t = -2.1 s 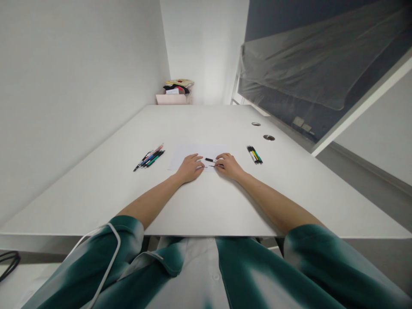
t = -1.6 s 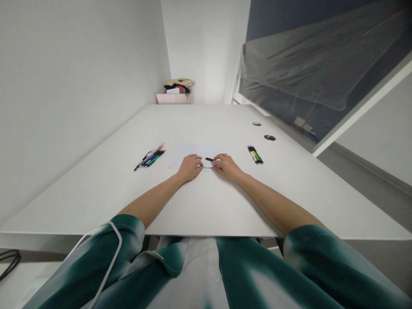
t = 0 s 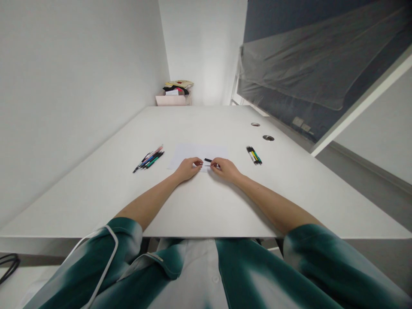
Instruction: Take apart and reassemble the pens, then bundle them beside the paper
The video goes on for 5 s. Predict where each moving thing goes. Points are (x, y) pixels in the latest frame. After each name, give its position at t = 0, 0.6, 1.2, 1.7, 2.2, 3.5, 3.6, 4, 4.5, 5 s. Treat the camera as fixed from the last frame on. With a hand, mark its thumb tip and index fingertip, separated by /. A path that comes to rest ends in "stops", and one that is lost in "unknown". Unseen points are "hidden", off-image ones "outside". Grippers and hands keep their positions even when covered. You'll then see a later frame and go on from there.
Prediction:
thin pen refill: (208, 166) (208, 166) (207, 167) (206, 166) (199, 161) (196, 162) hidden hidden hidden hidden
right hand: (212, 167)/(210, 167) (212, 168)/(210, 169) (212, 169)/(208, 171) (210, 169)/(206, 169) (219, 161)/(216, 159) (215, 165)/(212, 163) (215, 165)/(211, 163) stops

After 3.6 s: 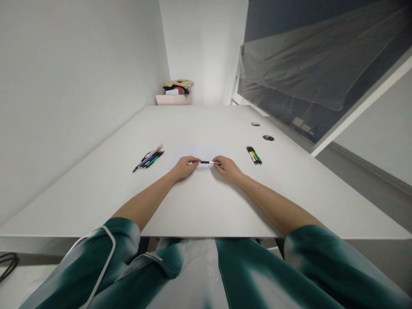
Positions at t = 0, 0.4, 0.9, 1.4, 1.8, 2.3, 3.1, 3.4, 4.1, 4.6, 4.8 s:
right hand: (214, 165)/(211, 163) (214, 165)/(211, 163) (213, 166)/(211, 161) (212, 167)/(211, 163) (212, 166)/(210, 164) (212, 167)/(210, 164) (213, 167)/(210, 163) (212, 166)/(210, 164) (212, 166)/(210, 165) (224, 149)/(218, 155) (226, 149)/(216, 153)

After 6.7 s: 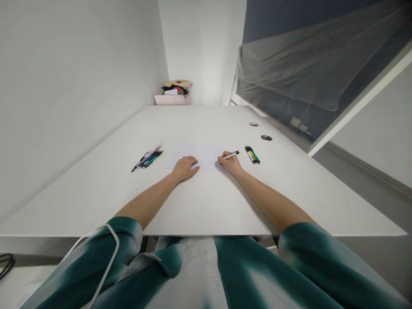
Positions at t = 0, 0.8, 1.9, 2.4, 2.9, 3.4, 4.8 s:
white pen with black grip: (229, 155) (219, 161) (206, 157) (202, 164) (242, 153) (246, 152) (247, 153)
left hand: (198, 167)/(197, 163) (204, 165)/(206, 165) (192, 157)/(195, 163) (191, 155)/(194, 159) (189, 155)/(190, 154) (189, 154)/(190, 157) (189, 154)/(190, 157)
right hand: (219, 158)/(221, 161) (210, 159)/(207, 162) (217, 157)/(216, 158) (210, 173)/(213, 176) (246, 156)/(247, 159) (249, 157)/(250, 160) (249, 157)/(251, 151)

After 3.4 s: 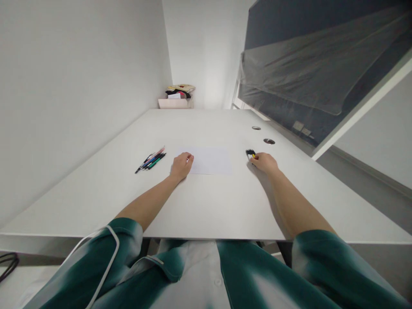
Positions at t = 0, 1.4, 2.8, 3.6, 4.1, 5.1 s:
left hand: (192, 157)/(192, 159) (192, 157)/(193, 160) (197, 168)/(192, 160) (197, 168)/(192, 160) (188, 161)/(186, 157) (162, 155)/(161, 155)
right hand: (251, 160)/(253, 163) (252, 160)/(254, 155) (219, 170)/(221, 162) stops

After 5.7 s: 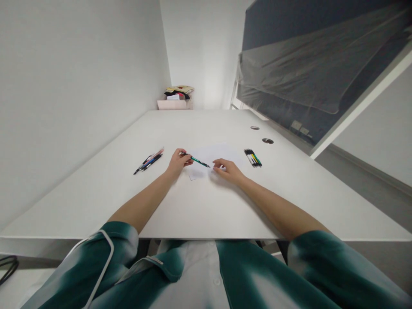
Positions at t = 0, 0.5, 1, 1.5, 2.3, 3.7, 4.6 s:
green pen with black grip: (196, 160) (195, 160) (196, 160) (196, 161) (206, 159) stops
left hand: (191, 155)/(186, 153) (189, 156)/(184, 155) (190, 157)/(185, 156) (191, 157)/(187, 156) (195, 161)/(193, 159) stops
right hand: (215, 168)/(211, 163) (223, 166)/(220, 163) (217, 170)/(215, 165) (216, 169)/(215, 165) (219, 160)/(219, 161) stops

